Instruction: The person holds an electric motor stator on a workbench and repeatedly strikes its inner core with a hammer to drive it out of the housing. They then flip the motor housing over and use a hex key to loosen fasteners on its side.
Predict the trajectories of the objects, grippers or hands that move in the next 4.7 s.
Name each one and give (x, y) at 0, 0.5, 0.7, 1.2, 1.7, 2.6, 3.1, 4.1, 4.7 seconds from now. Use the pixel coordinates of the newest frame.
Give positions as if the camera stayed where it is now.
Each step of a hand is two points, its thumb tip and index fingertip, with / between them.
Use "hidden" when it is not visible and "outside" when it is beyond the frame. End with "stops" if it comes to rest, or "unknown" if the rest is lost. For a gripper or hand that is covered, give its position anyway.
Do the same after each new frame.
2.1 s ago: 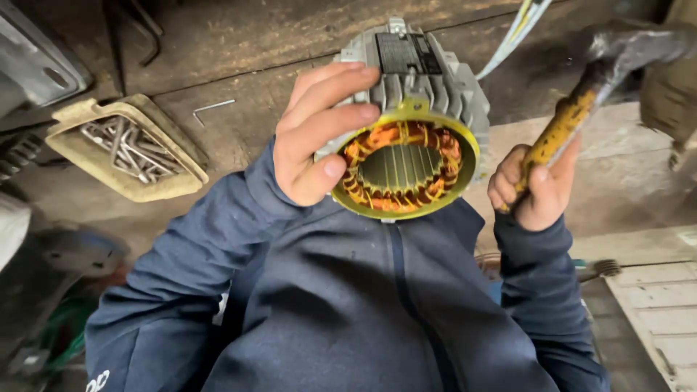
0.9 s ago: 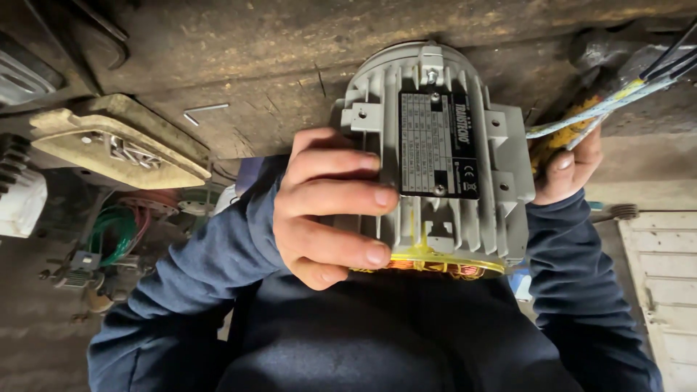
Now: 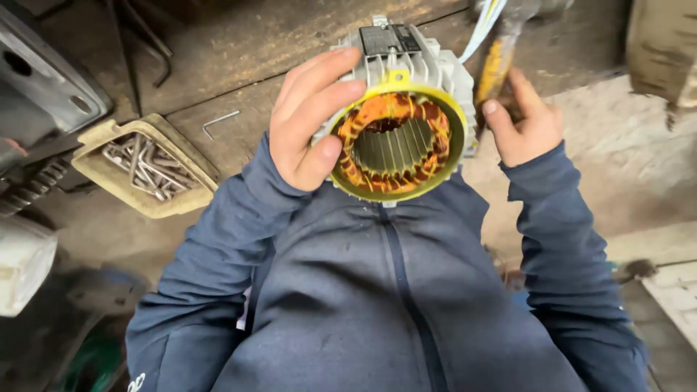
grey electric motor housing: (399, 114) (391, 162) (390, 163) (385, 161) (376, 162) (383, 163) (381, 163) (386, 149) (386, 147)
yellow-handled hammer: (499, 54) (482, 91) stops
left hand: (335, 146)/(355, 88) (326, 165)/(344, 94) (325, 169)/(344, 95) (327, 170)/(345, 96) (324, 171)/(346, 97) (330, 173)/(347, 99) (330, 172)/(347, 99) (326, 165)/(344, 89) (329, 166)/(347, 90)
right hand: (490, 105)/(508, 71) (380, 252)/(381, 191) (363, 248)/(375, 189) (390, 228)/(403, 185) (407, 216)/(433, 176) (386, 237)/(427, 201) (348, 259)/(370, 200) (336, 229)/(357, 130) (358, 217)/(358, 128)

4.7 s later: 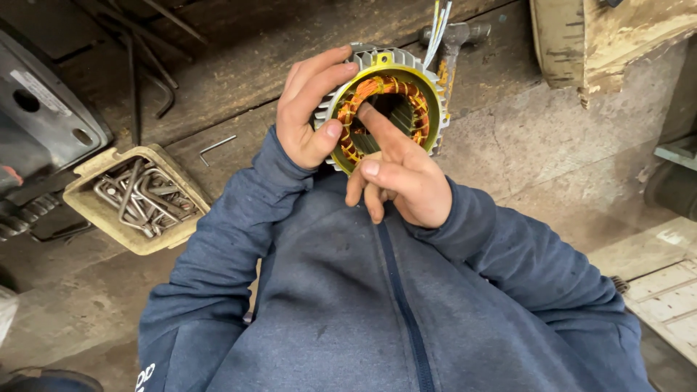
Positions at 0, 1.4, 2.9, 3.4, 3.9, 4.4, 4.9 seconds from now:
grey electric motor housing: (384, 107) (375, 138) (382, 122) (385, 116) (389, 94) (389, 87) (390, 88)
left hand: (340, 124)/(349, 67) (339, 130)/(344, 72) (343, 132)/(350, 69) (345, 126)/(349, 66) (348, 111)/(350, 61) stops
right hand: (370, 163)/(357, 106) (364, 91)/(329, 51) (405, 138)/(457, 64) (400, 163)/(461, 78) (411, 149)/(453, 62) stops

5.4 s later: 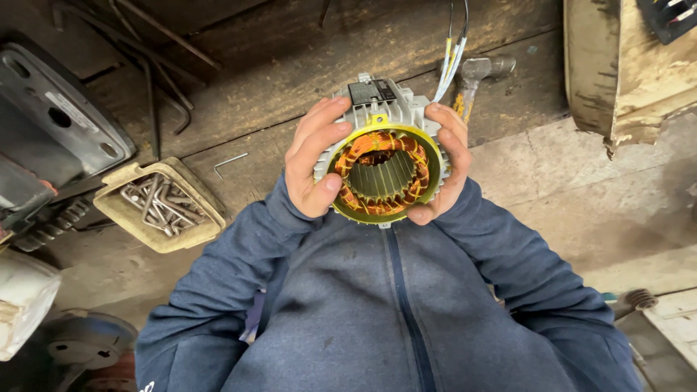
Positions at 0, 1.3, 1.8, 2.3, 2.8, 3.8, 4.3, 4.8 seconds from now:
grey electric motor housing: (382, 152) (387, 178) (395, 186) (388, 226) (359, 210) (359, 206) (350, 168) (344, 159)
left hand: (337, 177)/(346, 124) (339, 196)/(347, 125) (359, 141)/(401, 91) (335, 261)/(387, 188) (304, 186)/(301, 132) (307, 214)/(311, 163) (315, 178)/(284, 118) (316, 174)/(277, 110)
right hand: (408, 212)/(447, 132) (411, 213)/(450, 138) (472, 170)/(446, 111) (440, 250)/(418, 176) (438, 223)/(447, 169) (403, 206)/(401, 158) (392, 164)/(396, 91) (386, 148)/(391, 77)

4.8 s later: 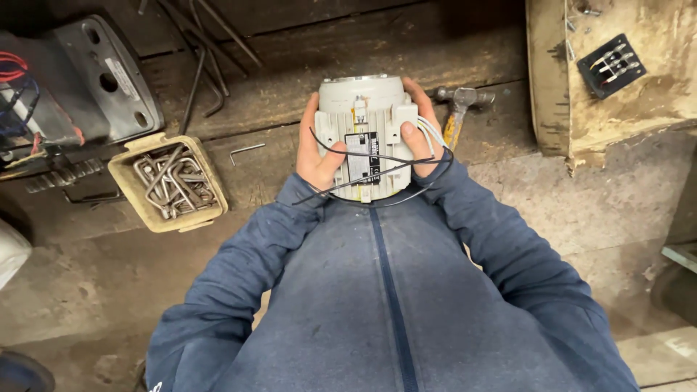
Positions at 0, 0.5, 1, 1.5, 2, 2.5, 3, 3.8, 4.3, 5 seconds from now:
grey electric motor housing: (366, 138) (381, 132) (378, 130) (379, 128) (379, 131) (375, 127) (367, 145) (364, 160) (360, 163) (395, 160)
left hand: (343, 144)/(316, 95) (361, 147)/(332, 99) (358, 148)/(331, 101) (358, 148)/(333, 103) (356, 149)/(334, 104) (348, 139)/(326, 93) (386, 110)/(388, 91) (366, 186)/(342, 145) (348, 181)/(318, 153) (389, 149)/(399, 119)
right hand: (404, 126)/(410, 81) (427, 126)/(422, 79) (425, 127)/(420, 79) (426, 127)/(422, 81) (425, 128)/(421, 81) (420, 133)/(434, 93) (419, 238)/(426, 179) (464, 207)/(449, 193) outside (611, 281)/(615, 281)

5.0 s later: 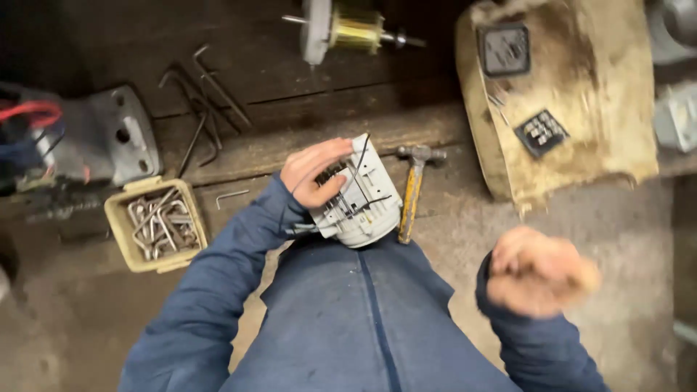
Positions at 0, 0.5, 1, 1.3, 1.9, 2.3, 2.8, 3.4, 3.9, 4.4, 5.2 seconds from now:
grey electric motor housing: (355, 194) (350, 188) (347, 180) (347, 180) (347, 180) (347, 180) (347, 180) (347, 180) (359, 179) (361, 180) (354, 185)
small silver hex key: (231, 195) (231, 195) (231, 195) (231, 195) (232, 187) (256, 209) (357, 310) (382, 257) (385, 247) (386, 246) (350, 277)
left hand: (338, 173)/(343, 146) (340, 168)/(354, 139) (232, 180)/(224, 159) (228, 245)/(219, 230) (217, 197)/(219, 185) (243, 226)/(245, 211) (346, 313)/(355, 314) (358, 254)/(362, 259) (351, 239)/(365, 229) (362, 248)/(374, 234) (351, 256)/(354, 248)
right hand: (528, 271)/(533, 271) (387, 351)/(390, 347) (406, 337)/(408, 333) (418, 315)/(420, 310) (394, 272)/(399, 270) (365, 281)/(369, 269) (366, 307)/(365, 300) (379, 255)/(374, 253) (383, 244)/(378, 245) (386, 244)/(379, 245) (353, 297)/(353, 294)

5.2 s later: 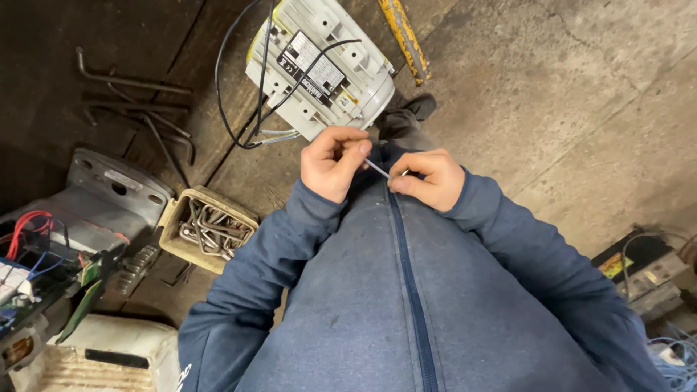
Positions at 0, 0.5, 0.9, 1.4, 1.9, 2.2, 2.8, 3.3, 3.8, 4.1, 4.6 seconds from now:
grey electric motor housing: (321, 72) (321, 72) (321, 72) (321, 72) (321, 72) (320, 62) (318, 56) (323, 52) (311, 64) (306, 72) (306, 72)
small silver hex key: (379, 170) (387, 155) (384, 145) (388, 136) (379, 133) (374, 140) (380, 137) (385, 134) (393, 136) (363, 152) (346, 156)
left hand: (365, 148)/(364, 138) (376, 153)/(389, 147) (377, 133)/(398, 124) (383, 131)/(402, 117) (377, 142)/(389, 123) (352, 117)/(359, 101) (364, 114)/(374, 83) (365, 122)/(377, 103) (372, 168)/(381, 145) (367, 196)/(376, 168) (361, 190)/(367, 193)
right hand: (394, 188)/(394, 184) (399, 155)/(396, 174) (395, 146)/(390, 171) (404, 139)/(396, 163) (399, 140)/(392, 161) (388, 150)/(384, 162) (386, 144)/(388, 150) (398, 137)/(390, 156) (411, 145)/(414, 133) (369, 177)/(377, 167) (375, 189)/(373, 156)

